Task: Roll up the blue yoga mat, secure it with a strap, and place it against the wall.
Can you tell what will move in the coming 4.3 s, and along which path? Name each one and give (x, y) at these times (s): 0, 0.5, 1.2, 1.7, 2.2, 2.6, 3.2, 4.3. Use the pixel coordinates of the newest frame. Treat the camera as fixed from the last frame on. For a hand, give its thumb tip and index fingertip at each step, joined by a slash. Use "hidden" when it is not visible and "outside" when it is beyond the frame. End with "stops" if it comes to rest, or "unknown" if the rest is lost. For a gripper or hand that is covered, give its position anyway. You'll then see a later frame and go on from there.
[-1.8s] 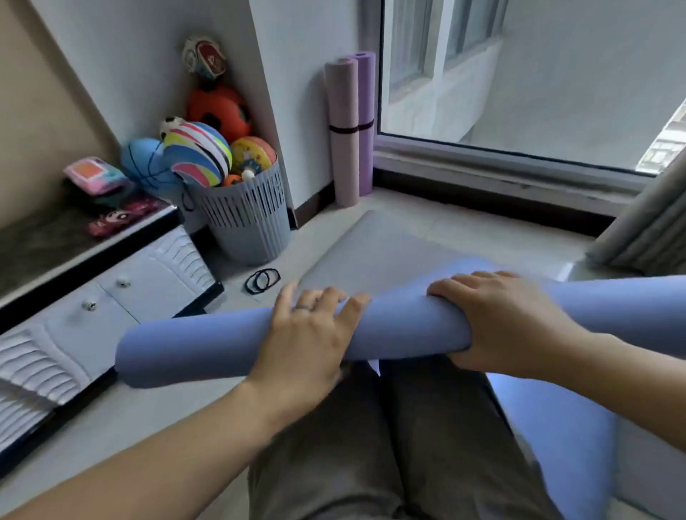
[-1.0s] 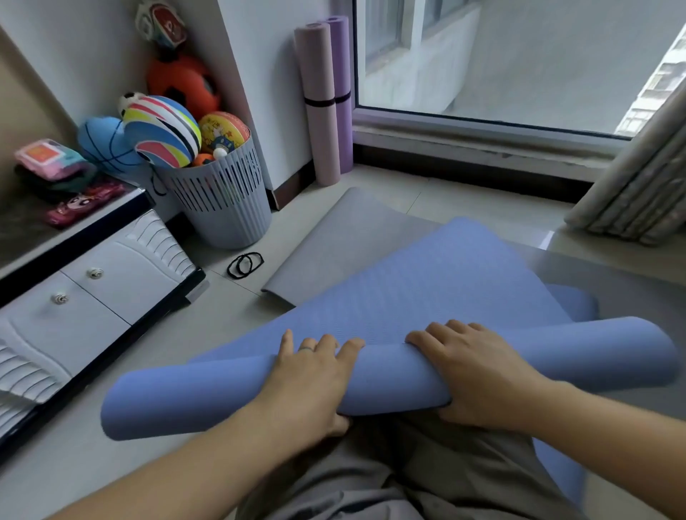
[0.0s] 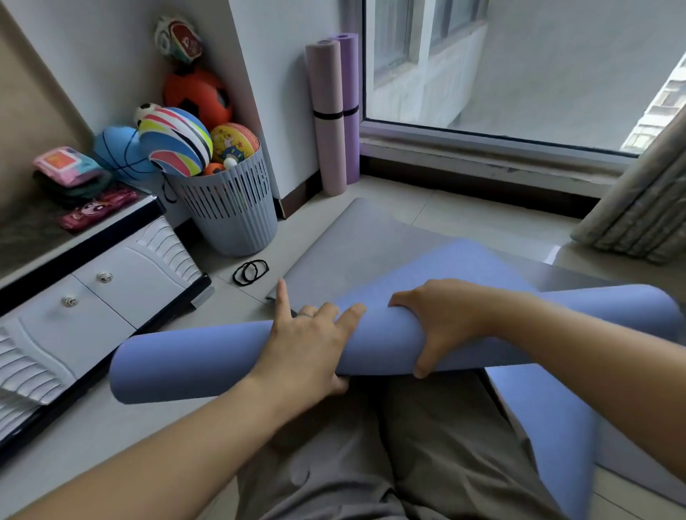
blue yoga mat: (386, 341) (404, 433) (397, 396) (395, 385) (392, 384) (391, 361) (419, 402) (431, 382)
left hand: (350, 365)/(364, 289) (383, 471)/(388, 378) (380, 407)/(369, 357) (375, 417)/(375, 347) (380, 383)/(373, 351) (374, 335)/(372, 321) (385, 431)/(404, 361) (406, 400)/(427, 321)
right hand: (410, 370)/(387, 313) (444, 485)/(403, 402) (415, 419)/(413, 362) (412, 386)/(425, 357) (403, 377)/(414, 344) (427, 397)/(413, 332) (453, 434)/(432, 374) (463, 428)/(439, 331)

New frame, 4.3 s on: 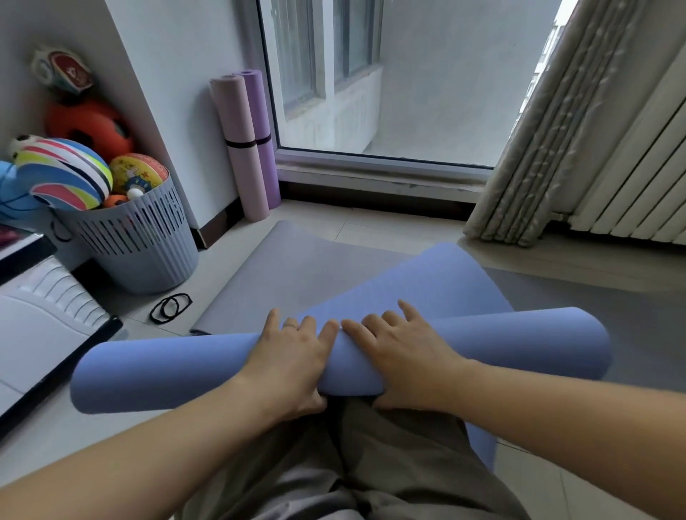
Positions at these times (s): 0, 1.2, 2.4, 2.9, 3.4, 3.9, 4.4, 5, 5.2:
blue yoga mat: (343, 362) (316, 378) (327, 393) (322, 378) (323, 358) (320, 341) (333, 389) (328, 360) (322, 351)
left hand: (322, 383)/(334, 310) (302, 409)/(309, 334) (304, 426)/(321, 364) (302, 381)/(302, 332) (311, 367)/(299, 322) (291, 372)/(297, 300) (297, 425)/(307, 351) (299, 395)/(313, 301) (294, 382)/(314, 294)
right hand: (374, 397)/(346, 317) (340, 413)/(304, 325) (345, 407)/(314, 345) (331, 377)/(306, 340) (340, 388)/(333, 334) (354, 374)/(333, 309) (366, 421)/(334, 347) (354, 377)/(329, 324) (345, 390)/(314, 312)

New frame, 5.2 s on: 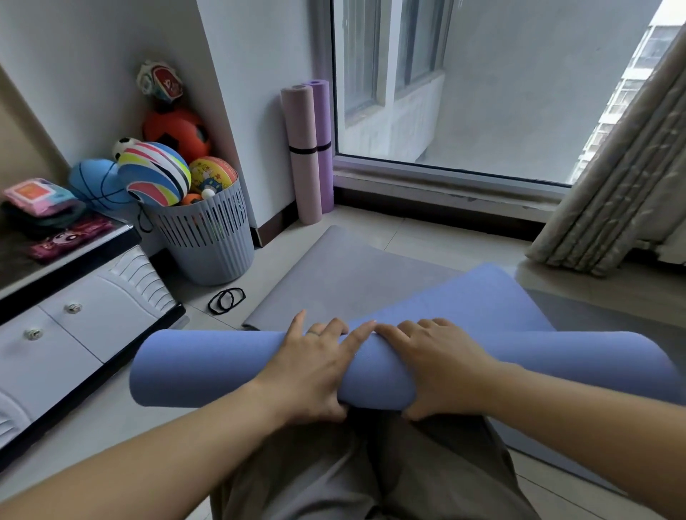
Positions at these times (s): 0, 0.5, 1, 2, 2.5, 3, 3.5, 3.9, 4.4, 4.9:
blue yoga mat: (381, 370) (353, 196) (361, 386) (355, 354) (362, 344) (373, 392) (368, 363) (364, 352) (376, 359) (374, 373)
left hand: (351, 398)/(376, 311) (324, 214)/(351, 136) (334, 411)/(351, 330) (338, 377)/(349, 317) (348, 370)/(361, 287) (355, 421)/(370, 332) (359, 394)/(358, 318) (354, 385)/(357, 304) (365, 385)/(367, 308) (359, 394)/(361, 338)
right hand: (402, 414)/(375, 329) (378, 231)/(364, 159) (387, 416)/(353, 345) (372, 388)/(355, 319) (376, 371)/(360, 315) (388, 426)/(370, 342) (385, 397)/(359, 315) (376, 382)/(363, 316) (393, 395)/(369, 316) (392, 418)/(365, 325)

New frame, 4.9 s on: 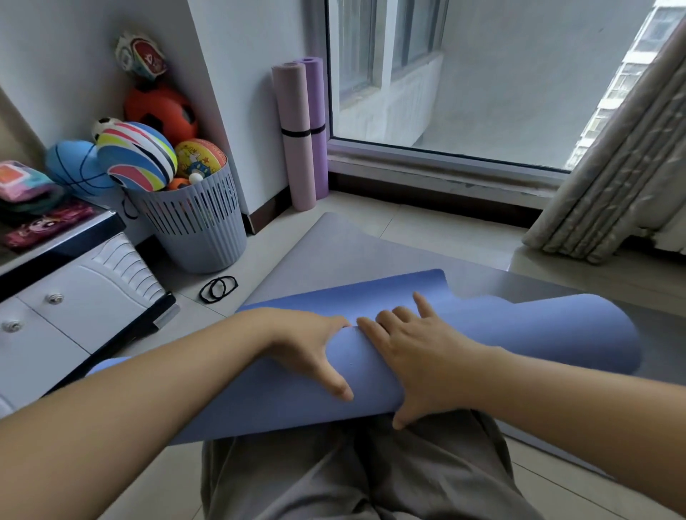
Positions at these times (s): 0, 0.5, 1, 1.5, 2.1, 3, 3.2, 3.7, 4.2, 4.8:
blue yoga mat: (370, 370) (361, 358) (366, 396) (363, 366) (361, 401) (350, 365) (351, 356) (361, 403) (356, 387) (352, 359)
left hand: (353, 393)/(356, 333) (340, 385)/(355, 295) (339, 430)/(366, 332) (331, 402)/(357, 308) (328, 443)/(356, 338) (331, 423)/(309, 317) (318, 390)/(337, 303) (322, 443)/(346, 338) (320, 423)/(324, 343) (323, 404)/(318, 307)
right hand: (388, 417)/(360, 319) (382, 394)/(359, 317) (388, 443)/(365, 343) (378, 413)/(353, 319) (384, 444)/(348, 333) (377, 410)/(365, 326) (387, 403)/(362, 313) (399, 462)/(364, 355) (390, 429)/(379, 359) (392, 427)/(377, 326)

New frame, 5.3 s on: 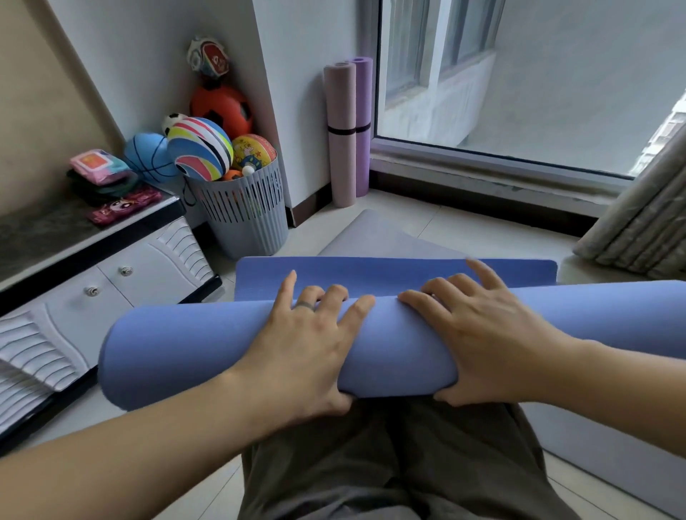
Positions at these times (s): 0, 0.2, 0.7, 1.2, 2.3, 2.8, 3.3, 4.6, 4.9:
blue yoga mat: (394, 347) (397, 385) (395, 370) (393, 344) (394, 358) (393, 332) (389, 309) (417, 220) (418, 185)
left hand: (347, 402)/(354, 302) (358, 427)/(368, 325) (371, 411)/(335, 352) (369, 384)/(345, 314) (366, 387)/(346, 333) (373, 367)/(356, 291) (375, 340)/(356, 270) (399, 209)/(379, 188) (401, 162)/(383, 172)
right hand: (431, 392)/(411, 298) (444, 440)/(408, 330) (429, 412)/(422, 344) (428, 387)/(416, 317) (431, 392)/(418, 330) (425, 389)/(417, 305) (406, 356)/(396, 268) (446, 199)/(457, 209) (415, 176)/(451, 166)

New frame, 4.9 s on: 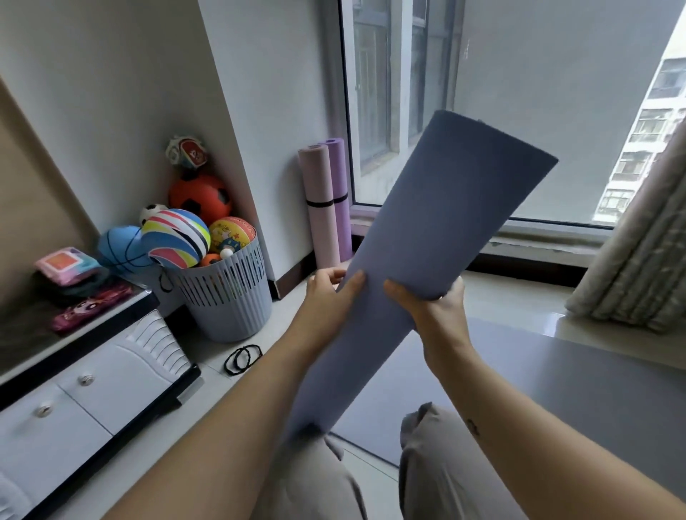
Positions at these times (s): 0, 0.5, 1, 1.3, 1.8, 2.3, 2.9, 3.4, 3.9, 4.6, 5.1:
blue yoga mat: (388, 292) (365, 383) (353, 396) (348, 402) (343, 409) (331, 416) (330, 417) (348, 433) (343, 441) (334, 273) (323, 270)
left hand: (367, 269)/(353, 272) (325, 322)/(337, 342) (312, 336)/(304, 328) (298, 309)/(312, 312) (340, 306)/(323, 344) (317, 309)/(320, 350) (308, 314)/(321, 348) (291, 369)/(325, 413) (311, 427)/(323, 464) (286, 298)/(282, 290) (287, 307)/(294, 303)
right hand: (384, 286)/(422, 261) (354, 402)/(392, 342) (405, 315)/(366, 363) (387, 324)/(380, 344) (354, 323)/(344, 341) (336, 323)/(332, 345) (322, 320)/(319, 339) (337, 356)/(340, 368) (377, 325)/(333, 368) (365, 393)/(355, 354) (362, 295)/(346, 328)

